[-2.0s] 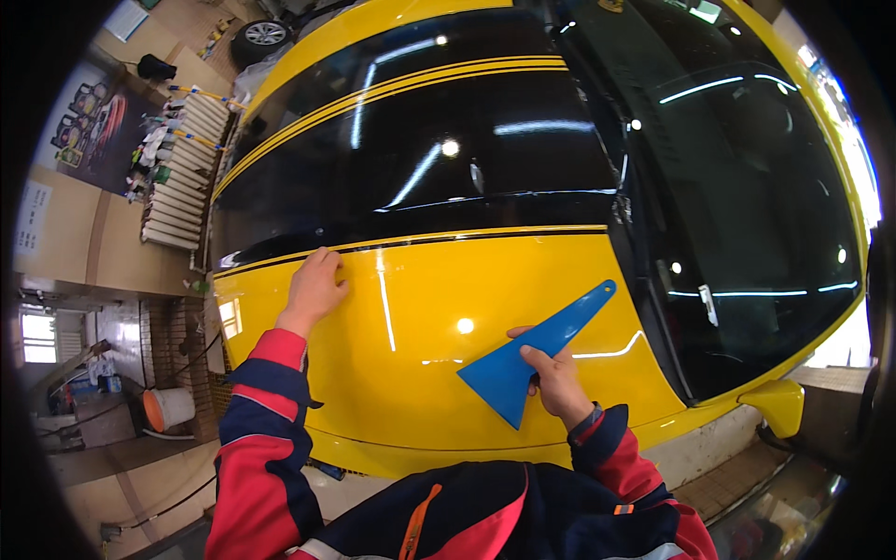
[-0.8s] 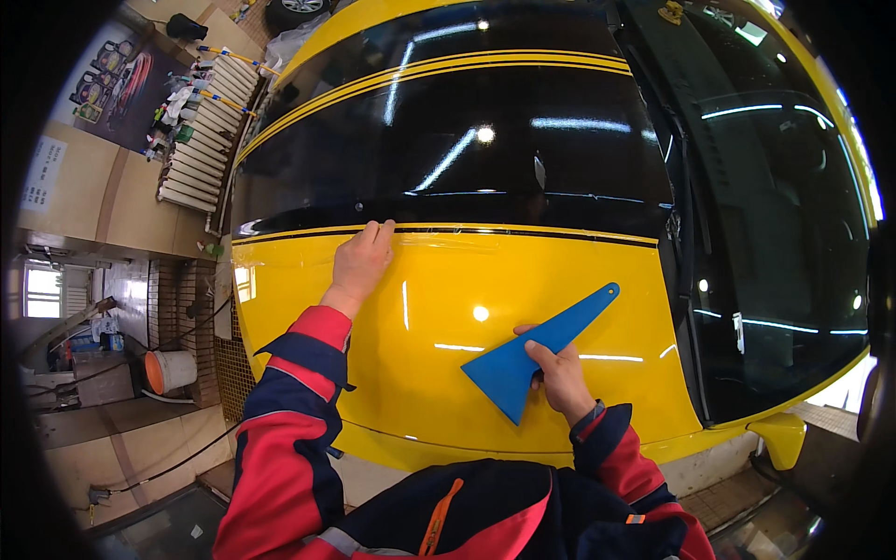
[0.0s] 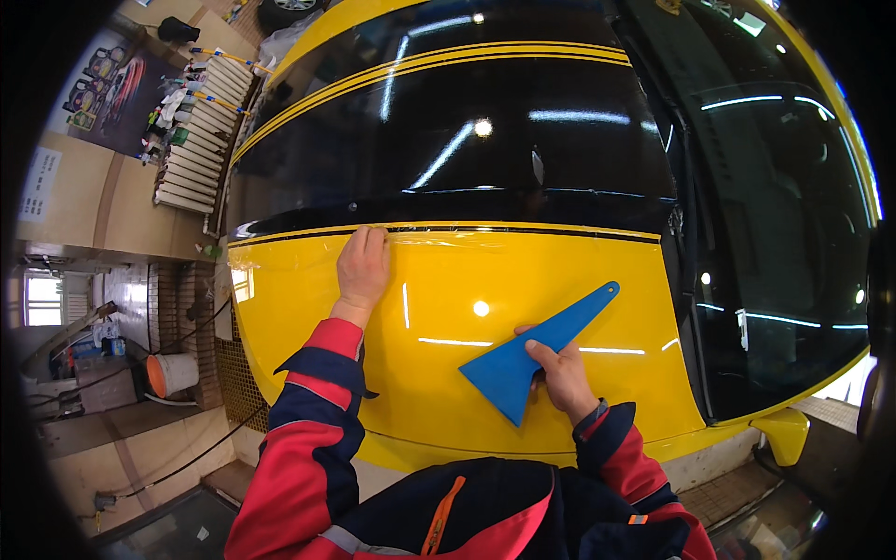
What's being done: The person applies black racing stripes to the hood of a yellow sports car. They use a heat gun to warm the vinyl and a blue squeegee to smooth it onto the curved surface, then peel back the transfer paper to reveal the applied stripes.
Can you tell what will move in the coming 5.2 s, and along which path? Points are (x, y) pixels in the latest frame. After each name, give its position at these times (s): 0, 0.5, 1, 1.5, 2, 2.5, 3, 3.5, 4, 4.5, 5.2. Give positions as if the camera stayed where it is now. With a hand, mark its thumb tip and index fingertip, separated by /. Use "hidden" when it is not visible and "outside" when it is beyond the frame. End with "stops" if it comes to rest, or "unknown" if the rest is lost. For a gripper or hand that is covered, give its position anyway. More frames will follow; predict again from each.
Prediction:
blue triangular squeegee: (522, 360) (525, 353) (530, 351) (526, 358) (530, 362) (537, 369) (517, 306) (457, 236) (470, 235) (560, 240) (423, 266)
left hand: (386, 238)/(383, 231) (389, 227)/(386, 220) (384, 215)/(383, 211) (381, 215)/(379, 213) (394, 240)/(393, 239) (402, 251)/(398, 234) (410, 266)/(398, 231) (401, 271)/(377, 233) (402, 272)/(377, 234) (398, 268)/(376, 232) (385, 284)/(367, 251)
right hand: (530, 342)/(523, 331) (533, 334)/(525, 326) (541, 334)/(535, 315) (546, 343)/(539, 317) (536, 352)/(534, 337) (538, 363)/(544, 347) (526, 295)/(529, 284) (439, 237)/(445, 224) (457, 230)/(465, 217) (547, 233)/(554, 225) (419, 264)/(406, 235)

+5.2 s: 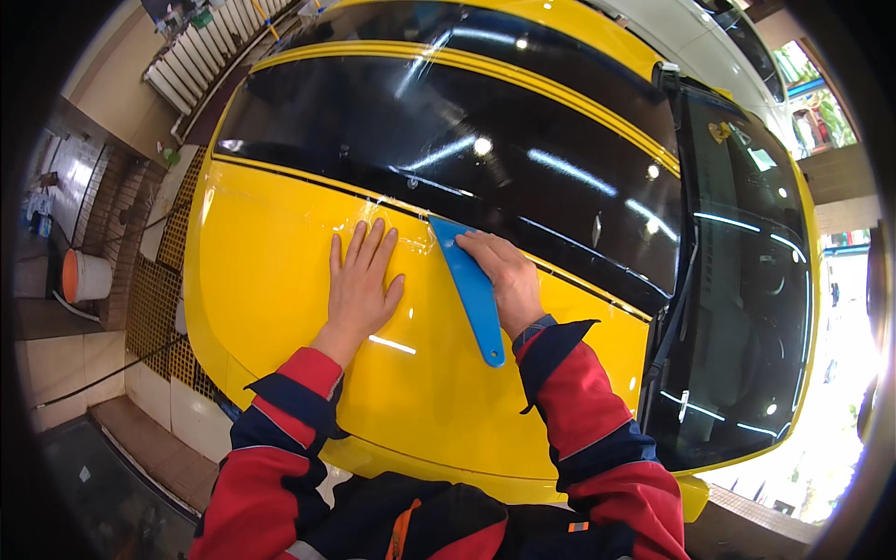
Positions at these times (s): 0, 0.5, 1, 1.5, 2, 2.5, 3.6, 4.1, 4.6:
blue triangular squeegee: (465, 276) (472, 303) (436, 311) (388, 269) (348, 264) (505, 320) outside (628, 550) outside
left hand: (400, 275)/(394, 233) (396, 271)/(393, 230) (370, 263)/(367, 237) (349, 326)/(339, 299) (342, 323)/(332, 296) (325, 310)/(321, 283) (497, 484)/(495, 483) (620, 537)/(612, 540) (658, 552)/(650, 557)
right hand: (459, 271)/(460, 238) (458, 295)/(454, 262) (426, 298)/(420, 268) (391, 262)/(379, 236) (361, 267)/(355, 238) (507, 308)/(508, 281) outside/(603, 554) (625, 553)/(622, 547) outside

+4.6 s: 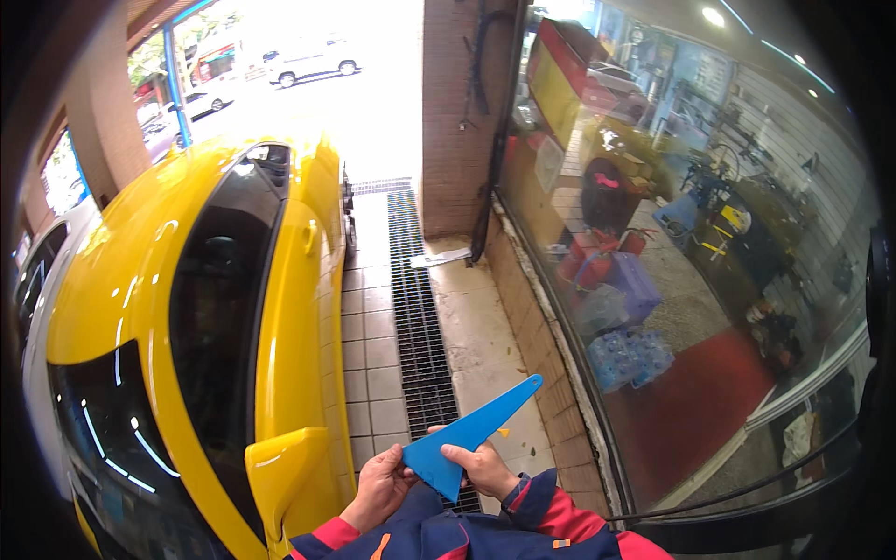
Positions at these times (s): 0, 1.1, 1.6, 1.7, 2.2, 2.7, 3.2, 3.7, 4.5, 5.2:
blue triangular squeegee: (459, 440) (377, 239) (380, 186) (364, 180) (343, 169) (341, 121) (330, 109) (302, 119) stops
black stripe vinyl sheet on white backing: hidden hidden (253, 127) (253, 127) (253, 127) (253, 127) (253, 127) (253, 127) (259, 130) (271, 135)
left hand: (396, 445)/(410, 452) (286, 262)/(273, 259) (246, 163)/(236, 156) (281, 159)/(276, 158) (335, 172)/(336, 179) (340, 131)/(340, 134) (326, 121)/(325, 123) (303, 131)/(299, 131) (296, 124)/(293, 125) (270, 120)/(265, 130)
right hand: (441, 448)/(431, 431) (371, 251)/(365, 254) (379, 200)/(380, 201) (366, 194)/(370, 194) (349, 175)/(345, 174) (349, 121)/(349, 126) (342, 111)/(342, 114) (310, 120)/(309, 122) (299, 120)/(293, 118) (301, 115)/(298, 116)

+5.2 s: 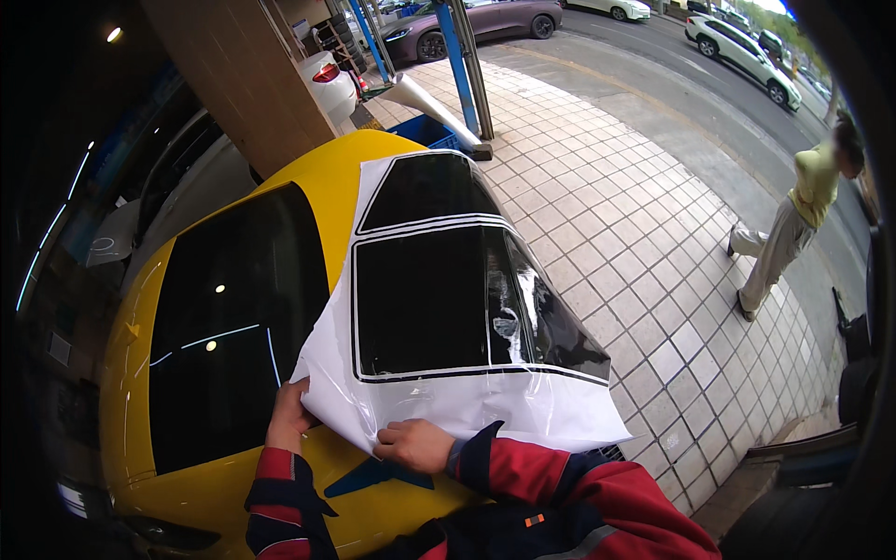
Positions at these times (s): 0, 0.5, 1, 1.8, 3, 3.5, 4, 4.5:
black stripe vinyl sheet on white backing: (441, 294) (437, 293) (411, 273) (211, 368) (242, 361) (236, 362) (233, 363) (243, 360)
left hand: (313, 374)/(319, 369) (284, 335)/(293, 331) (243, 291)/(246, 287) (154, 508)/(146, 498) (160, 481)/(163, 475) stops
right hand: (391, 460)/(381, 450) (610, 415)/(623, 417) (596, 390)/(590, 382) (372, 402)/(372, 387) (416, 408)/(426, 407) (423, 405)/(433, 404) (425, 402)/(433, 402) (418, 406)/(427, 406)

